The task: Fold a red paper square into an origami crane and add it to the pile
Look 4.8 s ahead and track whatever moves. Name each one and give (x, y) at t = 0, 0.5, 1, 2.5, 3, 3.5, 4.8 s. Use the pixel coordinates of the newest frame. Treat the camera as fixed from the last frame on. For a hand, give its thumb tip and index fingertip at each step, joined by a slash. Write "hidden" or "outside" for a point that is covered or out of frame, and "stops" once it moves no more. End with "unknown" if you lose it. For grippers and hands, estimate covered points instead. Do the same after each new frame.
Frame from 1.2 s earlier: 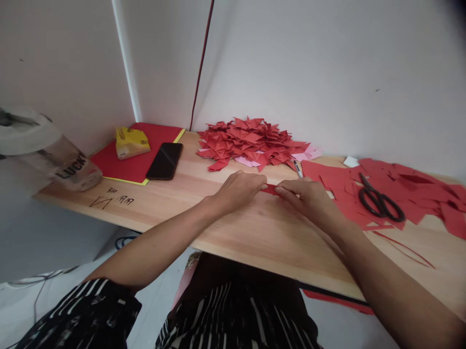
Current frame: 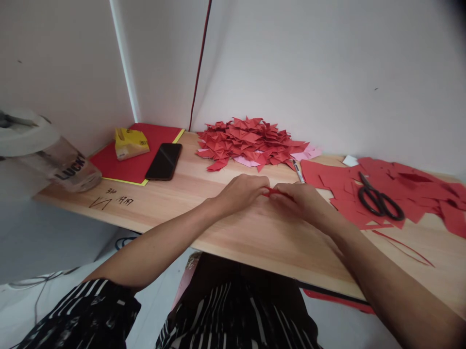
folded red paper piece: (272, 192) (268, 176) (265, 183) (269, 187) (268, 188) (271, 184) (268, 195)
left hand: (266, 189)/(264, 195) (270, 179)/(261, 180) (267, 181)/(266, 180) (268, 184)/(267, 187) (264, 185)/(263, 190) (265, 183)/(266, 195) (262, 187)/(271, 188)
right hand: (274, 194)/(279, 204) (274, 184)/(274, 203) (289, 175)/(286, 162) (279, 186)/(279, 190) (279, 188)/(278, 193) (275, 188)/(270, 183) (275, 190)/(275, 196)

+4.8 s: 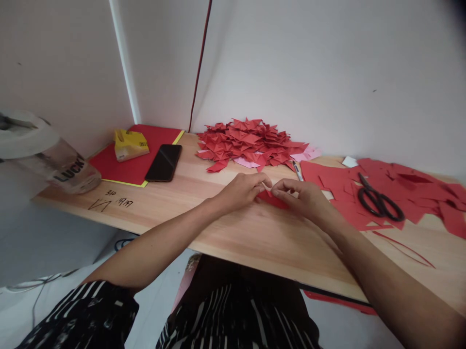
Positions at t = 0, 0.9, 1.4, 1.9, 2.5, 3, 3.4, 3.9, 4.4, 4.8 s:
folded red paper piece: (269, 197) (268, 198) (267, 188) (266, 190) (265, 190) (266, 191) (263, 189) (265, 191) (261, 189) (265, 191)
left hand: (263, 189)/(272, 190) (265, 194)/(264, 197) (264, 186)/(262, 192) (262, 190)/(259, 194) (262, 188)/(258, 191) (259, 187)/(258, 190) (256, 185)/(258, 189) (253, 186)/(255, 189) (256, 186)/(254, 189) (255, 186)/(260, 190)
right hand: (275, 192)/(275, 197) (274, 194)/(276, 201) (268, 189)/(272, 194) (272, 191)/(276, 197) (272, 191)/(270, 190) (275, 192)/(269, 190) (271, 198)/(268, 199) (269, 203)/(272, 206) (262, 196)/(266, 195) (265, 199)/(272, 197)

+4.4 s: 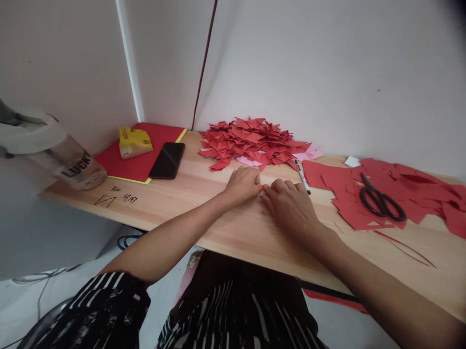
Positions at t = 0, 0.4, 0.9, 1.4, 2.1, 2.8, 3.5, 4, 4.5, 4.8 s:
folded red paper piece: (263, 187) (267, 189) (266, 189) (265, 188) (264, 188) (265, 188) (267, 189) (266, 192) (270, 193) (274, 191)
left hand: (258, 184)/(256, 187) (257, 184)/(262, 188) (261, 189)/(258, 192) (252, 187)/(252, 188) (253, 188)/(252, 189) (258, 192)/(259, 190) (256, 186)/(256, 189) (256, 184)/(257, 190) (264, 192)/(266, 196) (271, 193)/(271, 196)
right hand: (264, 194)/(267, 193) (267, 197)/(274, 195) (268, 196)/(274, 195) (269, 198)/(274, 195) (265, 200)/(273, 198) (264, 201)/(269, 192) (275, 194)/(273, 196) (271, 192)/(272, 196) (278, 188)/(278, 195) (288, 177)/(284, 174)

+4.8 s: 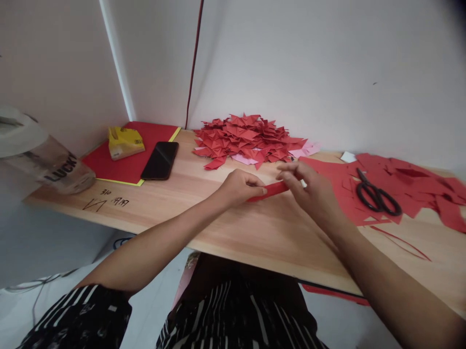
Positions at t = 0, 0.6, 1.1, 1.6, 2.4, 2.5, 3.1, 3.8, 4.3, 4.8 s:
folded red paper piece: (270, 190) (269, 191) (268, 191) (268, 191) (259, 176) (258, 176) (263, 174) (266, 174) stops
left hand: (267, 192)/(267, 195) (273, 193)/(272, 196) (278, 192)/(272, 196) (271, 195)/(269, 192) (263, 182)/(264, 179) (263, 182)/(264, 179) (273, 190)/(274, 183) (268, 194)/(274, 189) (265, 196)/(272, 193) (267, 193)/(270, 195)
right hand: (284, 175)/(279, 172) (269, 183)/(275, 190) (267, 182)/(275, 188) (268, 182)/(275, 195) (272, 191)/(261, 179) (272, 193)/(259, 183) (271, 191)/(266, 191) (267, 187)/(270, 192) (270, 185)/(274, 193) (269, 185)/(274, 194)

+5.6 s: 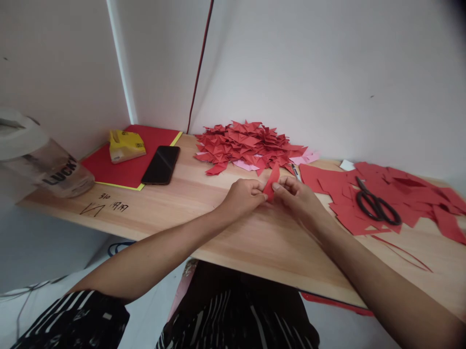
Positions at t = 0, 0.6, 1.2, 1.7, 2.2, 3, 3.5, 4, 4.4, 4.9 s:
folded red paper piece: (272, 182) (279, 183) (279, 182) (282, 177) (278, 177) (276, 177) (277, 176) (278, 178) (278, 177) (279, 181)
left hand: (267, 198)/(270, 199) (285, 201)/(279, 204) (279, 200)/(276, 205) (272, 191)/(275, 202) (267, 191)/(269, 203) (268, 190)/(266, 202) (269, 191)/(264, 204) (269, 195)/(265, 207) stops
right hand: (271, 185)/(275, 190) (276, 182)/(280, 193) (274, 183)/(278, 195) (272, 186)/(277, 194) (270, 187)/(274, 200) (269, 191)/(270, 197) (270, 190)/(269, 199) (271, 192)/(273, 202) (273, 189)/(277, 199) (274, 187)/(277, 195)

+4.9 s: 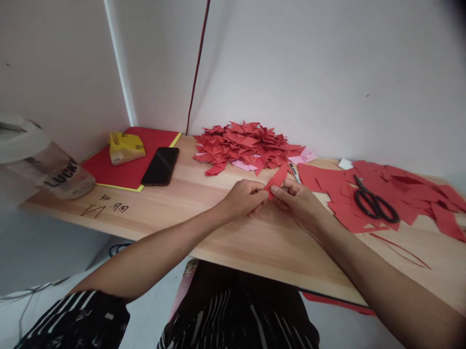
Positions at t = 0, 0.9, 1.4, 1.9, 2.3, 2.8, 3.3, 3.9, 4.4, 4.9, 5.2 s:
folded red paper piece: (277, 180) (271, 183) (273, 189) (266, 190) (261, 191) (262, 189) (263, 190) (257, 190) (262, 191) stops
left hand: (266, 196)/(262, 205) (260, 181)/(263, 177) (267, 184)/(265, 174) (259, 175)/(265, 174) (260, 176)/(265, 174) (268, 190)/(267, 173) (270, 194)/(267, 177) (253, 189)/(258, 174) (255, 204)/(259, 209) (259, 203)/(256, 208) (260, 199)/(256, 203)
right hand: (272, 187)/(275, 194) (279, 179)/(282, 192) (277, 186)/(279, 186) (274, 189)/(270, 189) (274, 196)/(261, 192) (272, 200)/(262, 201) (266, 194)/(269, 200) (268, 198)/(260, 201) (267, 203)/(261, 205) (267, 200)/(265, 204) (268, 197)/(269, 202)

